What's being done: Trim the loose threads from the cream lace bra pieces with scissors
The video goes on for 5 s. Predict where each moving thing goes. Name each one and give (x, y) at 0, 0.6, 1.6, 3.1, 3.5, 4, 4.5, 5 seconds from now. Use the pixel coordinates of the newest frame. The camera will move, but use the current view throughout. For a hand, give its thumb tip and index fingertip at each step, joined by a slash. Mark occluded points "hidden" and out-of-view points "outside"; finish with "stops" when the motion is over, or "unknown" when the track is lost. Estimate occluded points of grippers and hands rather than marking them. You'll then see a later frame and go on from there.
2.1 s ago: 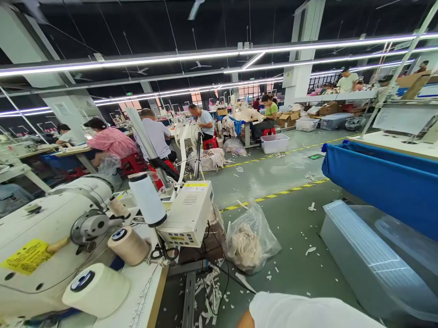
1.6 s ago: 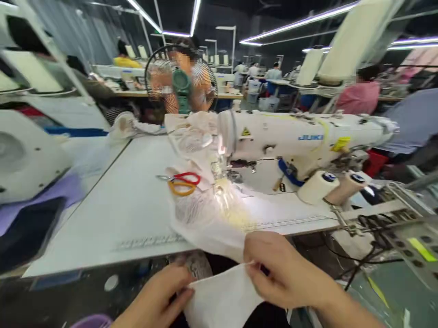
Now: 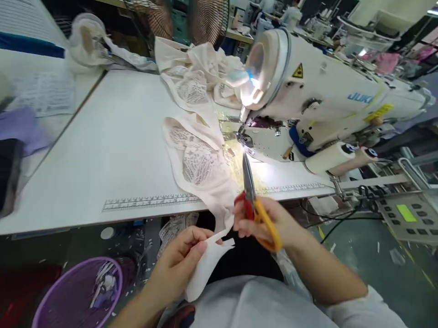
scissors with red and orange handles: (255, 208) (251, 232) (234, 227) (266, 271) (266, 269) (296, 259) (326, 249) (295, 240)
cream lace bra piece: (205, 262) (238, 267) (243, 264) (249, 260) (250, 258) (241, 247) (252, 244) (252, 243)
left hand: (209, 239)/(208, 250) (244, 245)/(233, 252) (249, 243)/(241, 242) (248, 239)/(241, 251) (249, 239)/(243, 251) (259, 248)/(259, 239) (233, 234)/(227, 238) (241, 241)/(236, 250)
right hand: (235, 218)/(233, 211) (249, 253)/(255, 235) (249, 245)/(247, 232) (259, 291)/(270, 280) (257, 290)/(270, 279) unknown

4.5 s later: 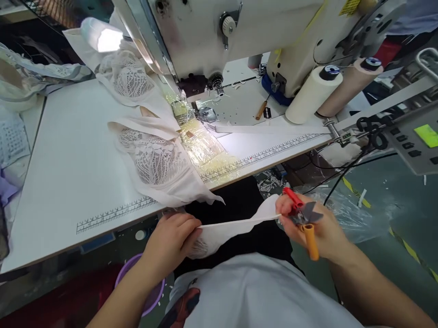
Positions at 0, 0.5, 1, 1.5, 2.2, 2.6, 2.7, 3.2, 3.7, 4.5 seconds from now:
scissors with red and orange handles: (303, 219) (270, 216) (236, 234) (261, 237) (256, 222) (260, 212) (255, 213) (243, 235) (241, 236) (242, 230)
cream lace bra piece: (219, 233) (224, 230) (207, 243) (213, 243) (234, 247) (233, 233) (230, 236) (204, 243) (204, 243) (201, 237)
left hand: (199, 227)/(201, 230) (212, 231)/(212, 239) (190, 239)/(195, 246) (186, 237)/(191, 237) (230, 233)/(233, 212) (232, 225)/(235, 223) (228, 221)/(235, 229) unknown
right hand: (282, 221)/(281, 218) (264, 219)/(256, 208) (237, 238)/(245, 237) (245, 241)/(258, 241) (234, 237)/(239, 226) (235, 221)/(237, 212) (231, 221)/(235, 212) (230, 251)/(240, 241) (230, 243)/(239, 241) (232, 232)/(242, 233)

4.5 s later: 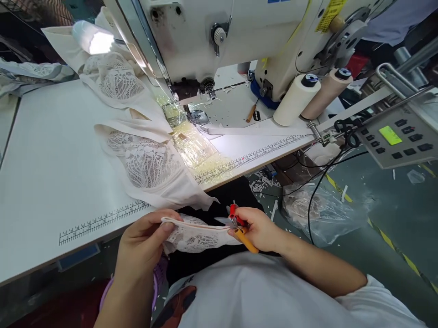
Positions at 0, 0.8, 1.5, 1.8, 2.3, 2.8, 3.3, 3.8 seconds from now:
scissors with red and orange handles: (237, 228) (243, 193) (236, 147) stops
cream lace bra piece: (197, 237) (204, 251) (187, 256) (188, 270) (194, 275) (163, 254) (161, 262) (169, 263)
left hand: (174, 219)/(171, 224) (189, 228)/(186, 234) (166, 256)/(161, 261) (169, 294)/(165, 316) outside (140, 288)/(150, 287) (124, 297)/(144, 294) unknown
right hand: (228, 231)/(237, 231) (230, 203)/(250, 196) (214, 245)/(208, 248) (211, 274)/(219, 269) (231, 281)/(239, 290) (196, 267)/(197, 249) (190, 257)/(197, 257) (198, 260)/(197, 252)

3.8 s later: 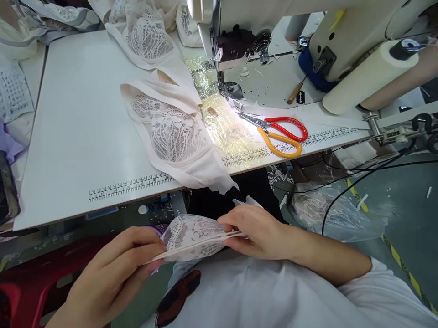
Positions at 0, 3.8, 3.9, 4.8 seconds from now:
scissors with red and orange handles: (271, 130) (271, 130) (271, 130) (281, 184)
cream lace bra piece: (195, 239) (205, 225) (223, 214) (255, 212)
right hand: (226, 242)/(222, 234) (280, 214)/(274, 212) (286, 204)/(279, 201) (253, 202)/(258, 197)

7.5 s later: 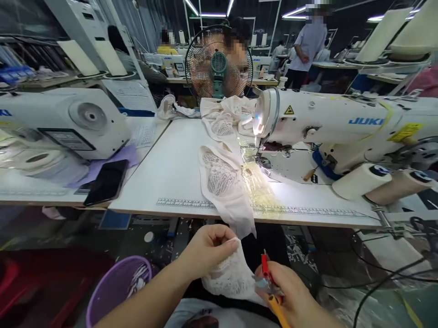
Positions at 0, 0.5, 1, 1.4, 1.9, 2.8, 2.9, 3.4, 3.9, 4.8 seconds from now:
scissors with red and orange handles: hidden (279, 291) (289, 266) (288, 259) (299, 251) (287, 277) stops
cream lace bra piece: (229, 276) (200, 278) (214, 243) (237, 239) (263, 253) (266, 257) stops

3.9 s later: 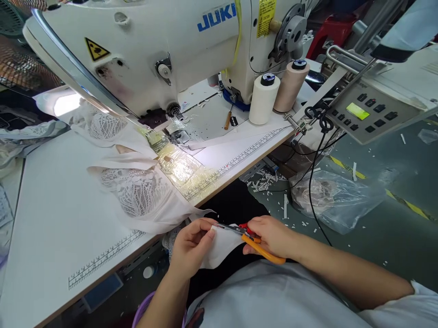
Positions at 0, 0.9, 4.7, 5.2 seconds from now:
scissors with red and orange handles: (248, 237) (247, 236) hidden (221, 236)

